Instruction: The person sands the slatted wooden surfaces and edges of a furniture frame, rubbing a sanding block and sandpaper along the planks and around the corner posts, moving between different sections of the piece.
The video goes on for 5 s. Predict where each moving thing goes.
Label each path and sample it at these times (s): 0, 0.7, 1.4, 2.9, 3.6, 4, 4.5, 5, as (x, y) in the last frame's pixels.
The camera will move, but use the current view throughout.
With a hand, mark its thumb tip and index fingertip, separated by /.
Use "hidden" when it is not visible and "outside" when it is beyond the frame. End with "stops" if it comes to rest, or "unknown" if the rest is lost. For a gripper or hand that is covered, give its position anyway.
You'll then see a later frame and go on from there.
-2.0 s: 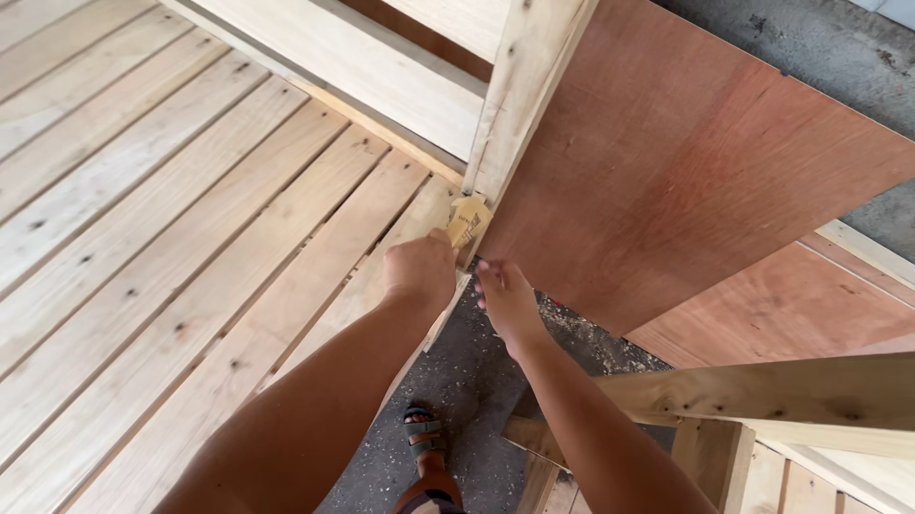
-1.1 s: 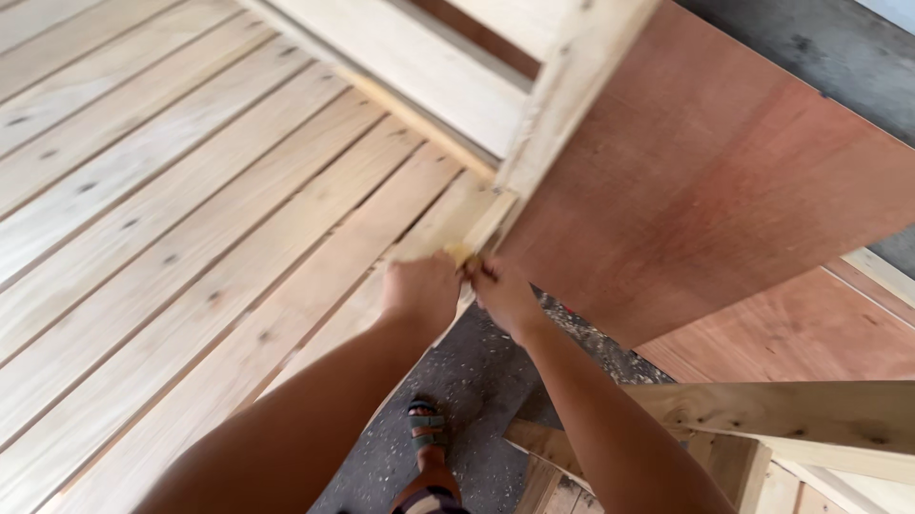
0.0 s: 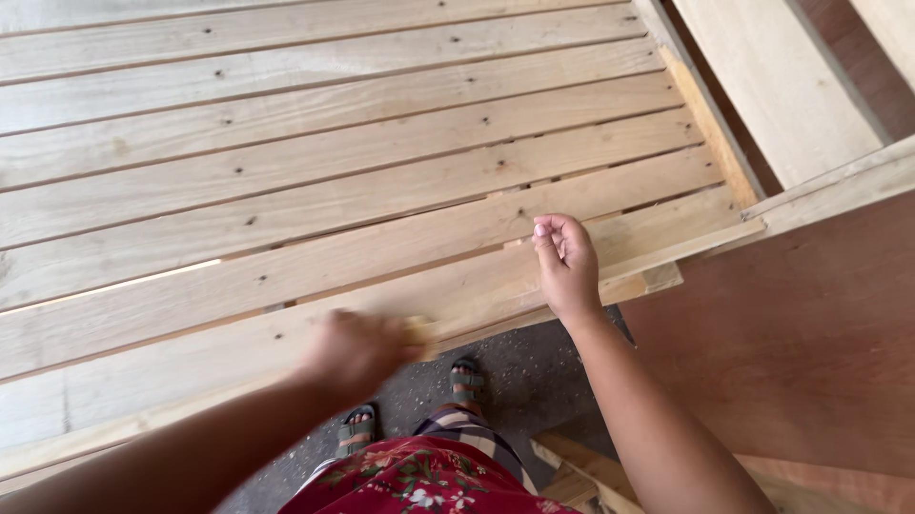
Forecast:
folded black sandpaper with yellow backing: (416, 336) (465, 309) (28, 425) (444, 336) (406, 319) (472, 297) (517, 293) (203, 382)
left hand: (409, 353)/(395, 349) (534, 315)/(555, 270) (29, 400)/(24, 367) (491, 291)/(473, 268) (423, 315)/(436, 297) (532, 280)/(528, 255) (564, 268)/(553, 242) (232, 353)/(230, 330)
right hand: (538, 228)/(537, 222) (506, 177)/(500, 175) (438, 197)/(430, 199) (398, 246)/(360, 238) (433, 181)/(411, 176) (436, 208)/(413, 204) (389, 205)/(367, 206) (237, 305)/(210, 303)

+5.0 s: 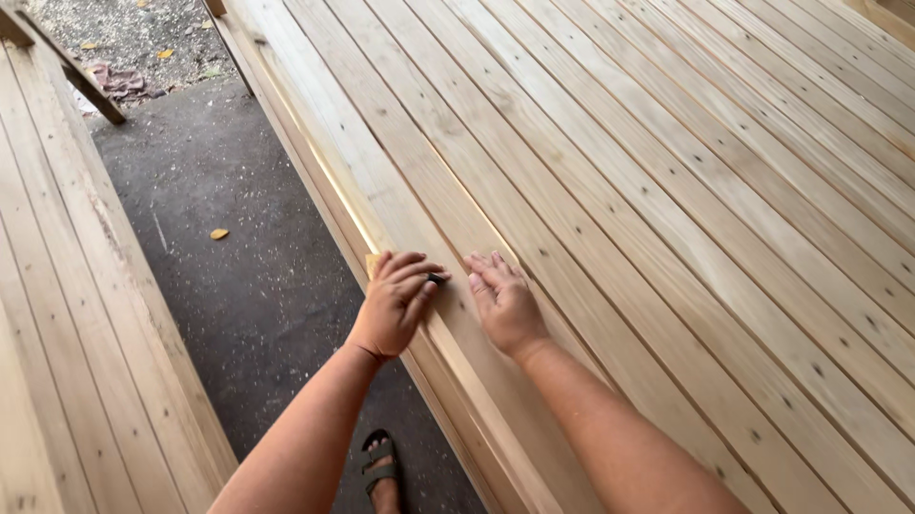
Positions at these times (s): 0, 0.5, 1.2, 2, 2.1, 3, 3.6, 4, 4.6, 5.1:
folded black sandpaper with yellow backing: (406, 271) (297, 89) (426, 287) (345, 195) (321, 161) (489, 424) (426, 325) outside outside (550, 438)
left hand: (433, 283)/(448, 275) (319, 75)/(332, 75) (444, 306)/(462, 288) (380, 213)/(390, 218) (359, 178)/(369, 183) (517, 481)/(524, 483) (438, 381)/(482, 373) outside outside (583, 454)/(586, 446)
right hand: (469, 273)/(464, 254) (438, 256)/(452, 215) (487, 257)/(490, 223) (514, 317)/(528, 284) (515, 319)/(527, 285) (595, 453)/(607, 404) outside outside outside outside

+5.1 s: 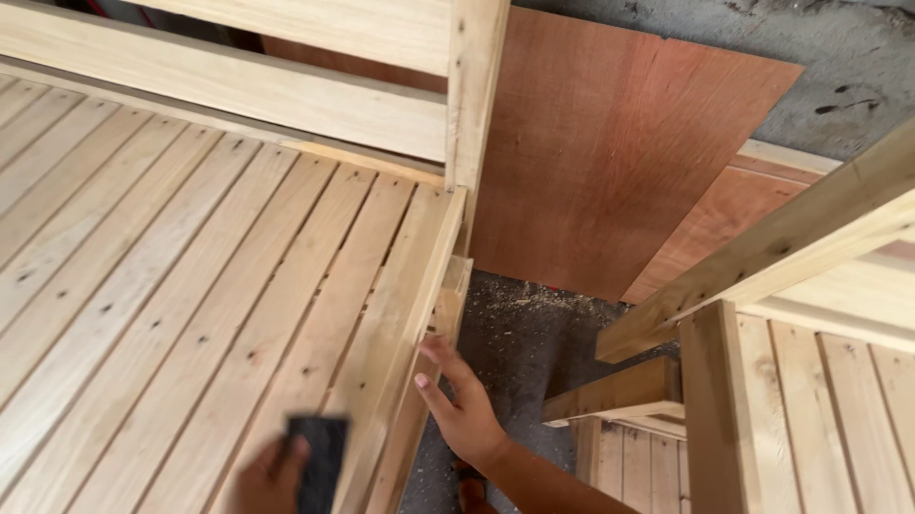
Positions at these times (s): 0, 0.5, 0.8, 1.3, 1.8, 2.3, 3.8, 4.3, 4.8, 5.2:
folded black sandpaper with yellow backing: (316, 460) (471, 350) (407, 359) (424, 301) (425, 307) (428, 272) (429, 280) (433, 252) (455, 255) (436, 298)
left hand: (310, 427)/(304, 424) (425, 331)/(423, 339) (380, 242)/(354, 214) (386, 256)/(360, 229) (384, 255)/(361, 229) (385, 253)/(360, 227) (376, 257)/(352, 231) stops
right hand: (418, 377)/(418, 344) (467, 368)/(460, 378) (408, 362)/(423, 325) (411, 315)/(428, 266) (412, 321)/(421, 272) (418, 283)/(439, 247) (422, 279)/(438, 246) (424, 258)/(448, 231) (449, 248)/(452, 250) (437, 285)/(444, 265)

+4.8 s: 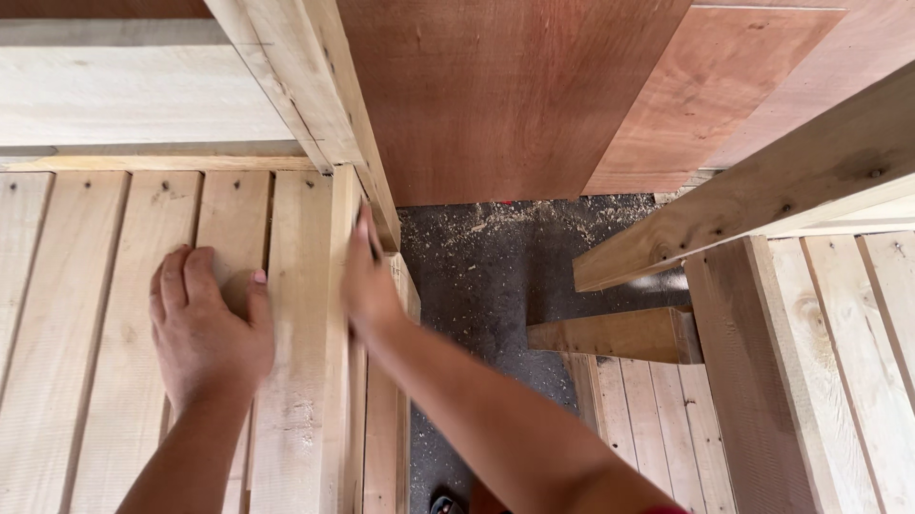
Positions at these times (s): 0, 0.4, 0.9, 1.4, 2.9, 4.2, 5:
folded black sandpaper with yellow backing: (372, 236) (363, 312) (364, 313) (364, 324) (372, 221) (346, 327) (345, 202)
right hand: (359, 234)/(367, 224) (357, 299)/(359, 259) (353, 317)/(357, 275) (357, 328)/(360, 290) (365, 215)/(368, 216) (324, 356)/(346, 280) (339, 226)/(325, 185)

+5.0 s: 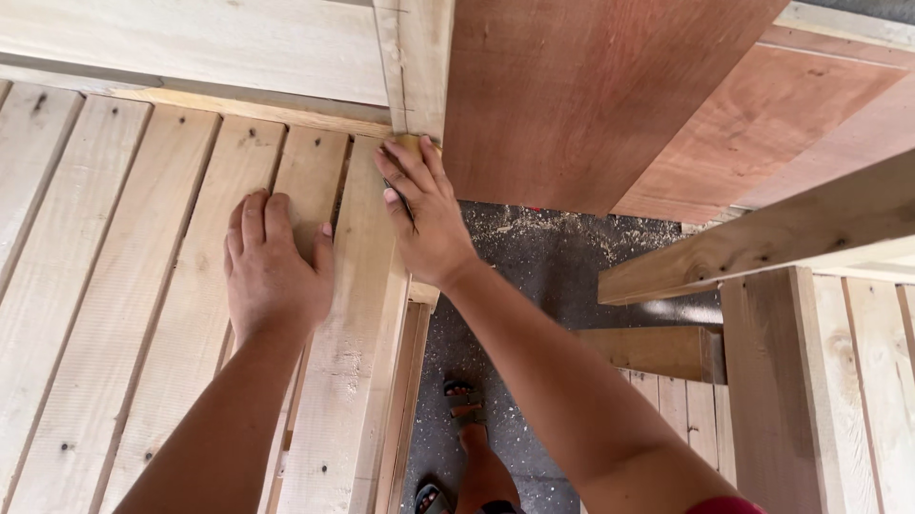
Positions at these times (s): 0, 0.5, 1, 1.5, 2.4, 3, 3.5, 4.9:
folded black sandpaper with yellow backing: (402, 178) (416, 261) (400, 316) (399, 341) (406, 318) (401, 370) (402, 358) (395, 315)
left hand: (324, 229)/(281, 196) (318, 232)/(277, 199) (310, 232)/(270, 197) (310, 233)/(273, 199) (361, 342)/(355, 292) (356, 341)/(350, 289) stops
right hand: (393, 200)/(386, 160) (412, 276)/(413, 239) (397, 337)/(399, 308) (396, 338)/(400, 310) (412, 324)/(377, 340) (393, 348)/(374, 343) (402, 346)/(396, 321) (388, 307)/(405, 250)

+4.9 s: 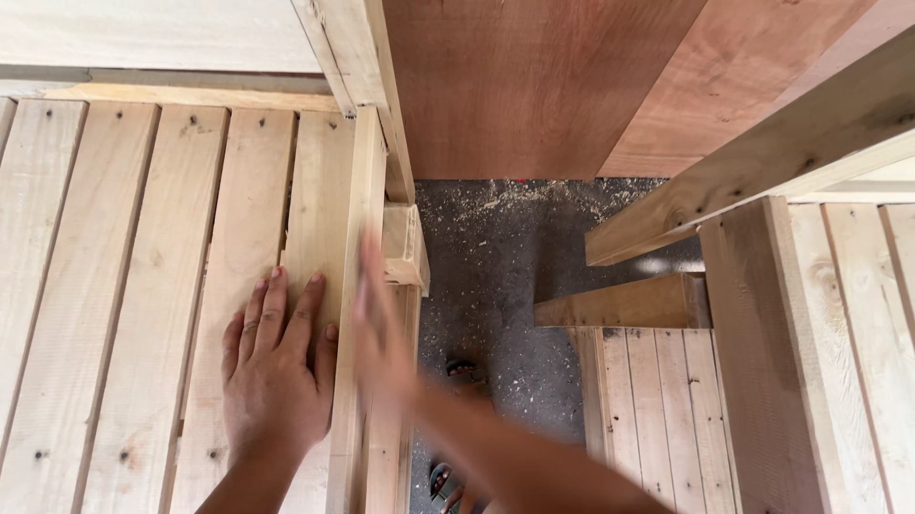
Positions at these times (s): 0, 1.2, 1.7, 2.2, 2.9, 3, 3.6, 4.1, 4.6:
folded black sandpaper with yellow backing: (365, 293) (365, 391) (369, 437) (365, 479) (378, 320) (380, 316) (363, 451) (358, 433) (366, 209)
right hand: (355, 285)/(368, 226) (356, 387)/(371, 317) (365, 437)/(373, 383) (356, 461)/(364, 396) (377, 323)/(376, 298) (378, 320)/(371, 298) (358, 448)/(370, 383) (336, 432)/(359, 351) (319, 267)/(328, 206)

